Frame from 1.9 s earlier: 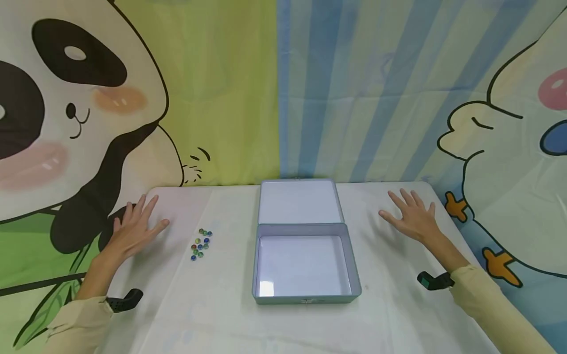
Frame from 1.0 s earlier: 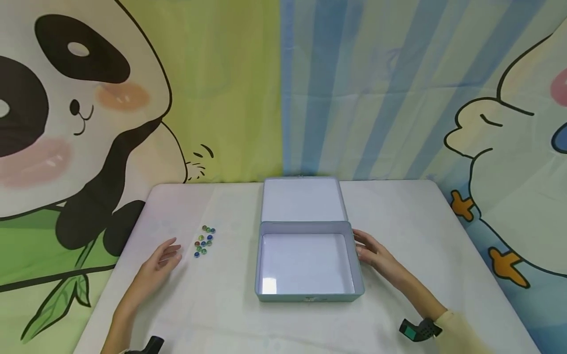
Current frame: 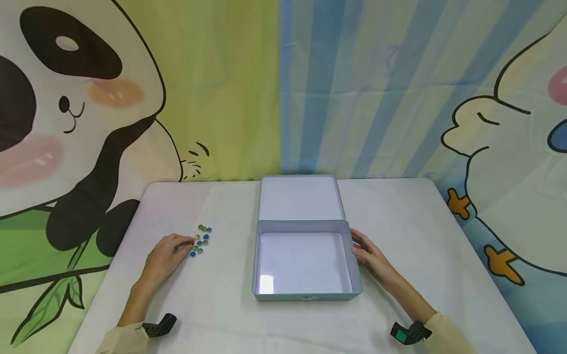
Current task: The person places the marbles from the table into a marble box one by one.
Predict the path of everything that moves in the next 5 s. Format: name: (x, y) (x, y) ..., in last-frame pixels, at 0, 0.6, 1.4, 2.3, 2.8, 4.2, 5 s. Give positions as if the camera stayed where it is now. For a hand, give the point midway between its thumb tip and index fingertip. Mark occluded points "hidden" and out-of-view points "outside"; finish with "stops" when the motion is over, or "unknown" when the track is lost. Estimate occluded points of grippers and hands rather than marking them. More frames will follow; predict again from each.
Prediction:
red-orange glass marble: (194, 242) (187, 240) (200, 233) (232, 230) (266, 227) hidden (332, 255)
left hand: (188, 246) (183, 242) (197, 236) (228, 233) (264, 230) (333, 251) (323, 244)

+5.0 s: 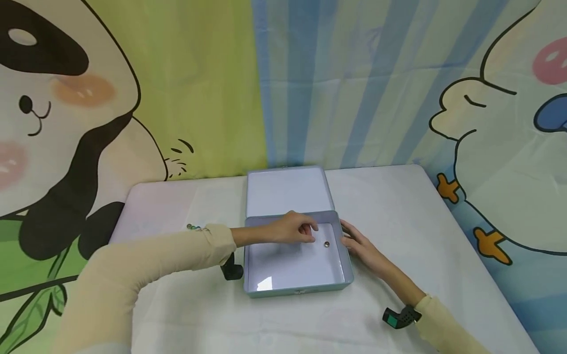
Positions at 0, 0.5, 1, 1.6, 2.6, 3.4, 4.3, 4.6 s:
yellow-green glass marble: (185, 237) (185, 237) (185, 237) (185, 237) (186, 235) (183, 227) (231, 217) (264, 218)
left hand: (313, 237) (281, 211) (237, 194) (176, 217) (182, 237) (180, 230) (228, 221) (262, 222)

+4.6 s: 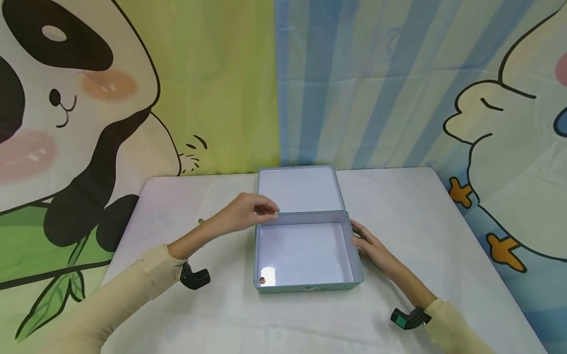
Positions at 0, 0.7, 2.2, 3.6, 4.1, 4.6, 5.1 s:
yellow-green glass marble: (276, 214) (333, 229) hidden (343, 239) stops
left hand: (274, 218) (329, 231) (341, 241) (247, 210) (184, 243) (192, 250) (194, 252)

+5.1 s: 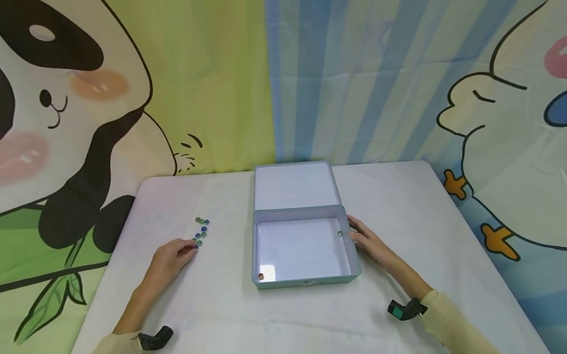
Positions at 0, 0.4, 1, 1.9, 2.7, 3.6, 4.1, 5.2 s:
blue glass marble: (195, 245) (205, 234) (259, 206) (328, 227) (332, 235) (331, 235) (329, 247) (329, 247)
left hand: (192, 251) (202, 238) (255, 210) (325, 229) (328, 237) (328, 238) (274, 216) (189, 220)

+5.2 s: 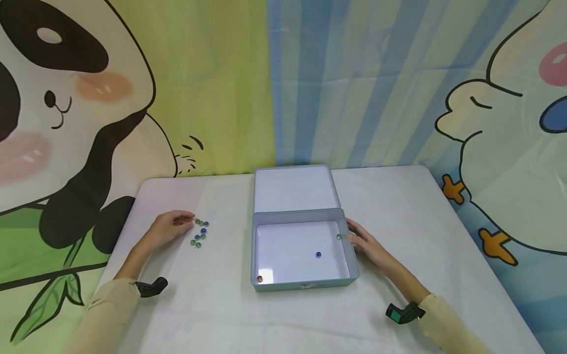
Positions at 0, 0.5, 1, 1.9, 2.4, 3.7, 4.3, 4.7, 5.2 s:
olive-green glass marble: (198, 221) (198, 219) (197, 211) (292, 213) (326, 261) (318, 248) stops
left hand: (189, 221) (194, 221) (193, 213) (287, 218) (320, 263) (237, 203) (194, 229) (199, 231) (205, 235)

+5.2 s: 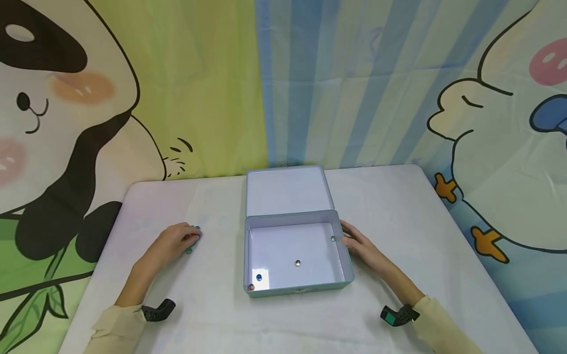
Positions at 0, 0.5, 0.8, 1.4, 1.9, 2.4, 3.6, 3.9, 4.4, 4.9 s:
deep blue glass marble: (198, 233) (210, 226) (231, 225) (283, 226) (328, 257) (336, 260) (315, 264) stops
left hand: (196, 240) (208, 232) (228, 230) (281, 231) (326, 260) (332, 265) (276, 225) (247, 217) (180, 240) (178, 252)

